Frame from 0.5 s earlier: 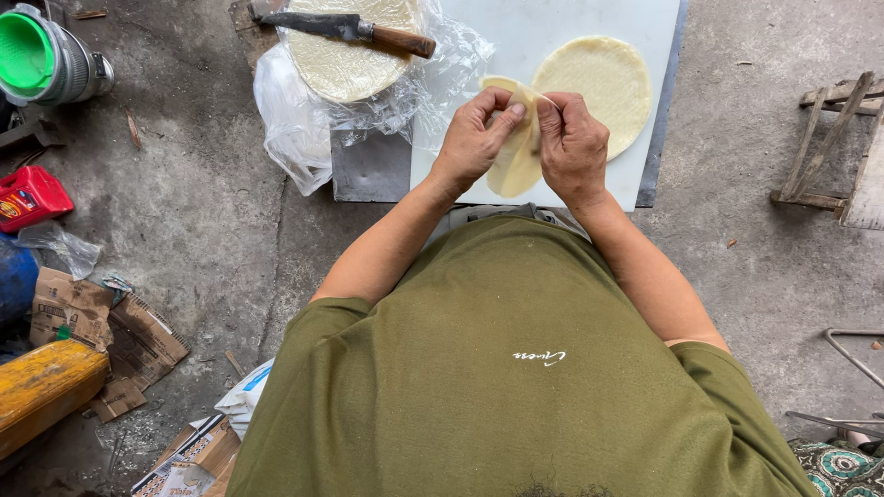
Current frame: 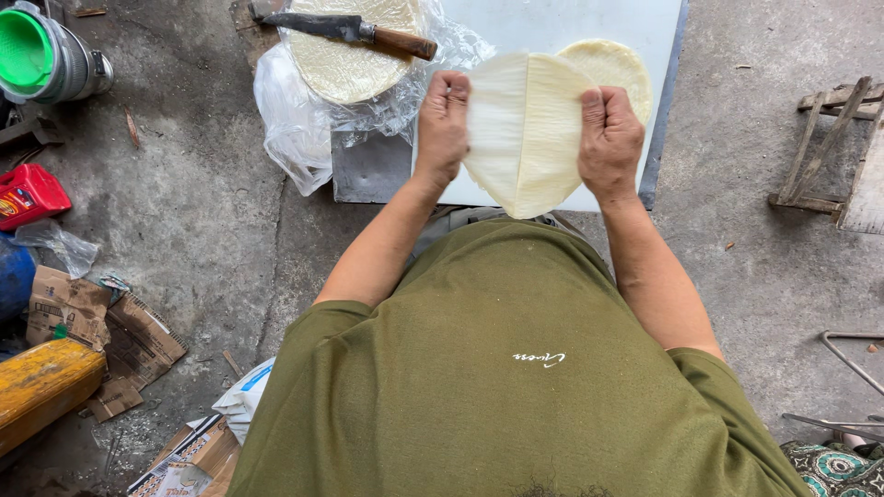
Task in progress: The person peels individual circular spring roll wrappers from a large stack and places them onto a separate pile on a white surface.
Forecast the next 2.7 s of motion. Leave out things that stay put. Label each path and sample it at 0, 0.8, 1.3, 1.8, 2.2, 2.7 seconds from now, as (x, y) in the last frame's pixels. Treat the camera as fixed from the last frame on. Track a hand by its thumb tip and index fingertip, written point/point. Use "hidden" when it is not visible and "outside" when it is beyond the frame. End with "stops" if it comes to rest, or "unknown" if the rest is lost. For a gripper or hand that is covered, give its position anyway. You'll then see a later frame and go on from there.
thin round spring roll wrapper: (496, 130) (328, 95) (454, 33) (545, 117) (557, 109) (560, 106)
pale yellow round spring roll wrapper: (554, 134) (591, 112) (491, 99) stops
left hand: (464, 79)/(472, 93) (295, 57)/(301, 65) (479, 69)/(486, 56) (519, 103)/(516, 78) (511, 88)/(508, 63) (506, 87)/(501, 67)
right hand: (589, 94)/(581, 107) (590, 80)/(574, 98) (572, 81)/(538, 93) (589, 100)/(580, 94) (603, 100)/(614, 83) (607, 102)/(632, 77)

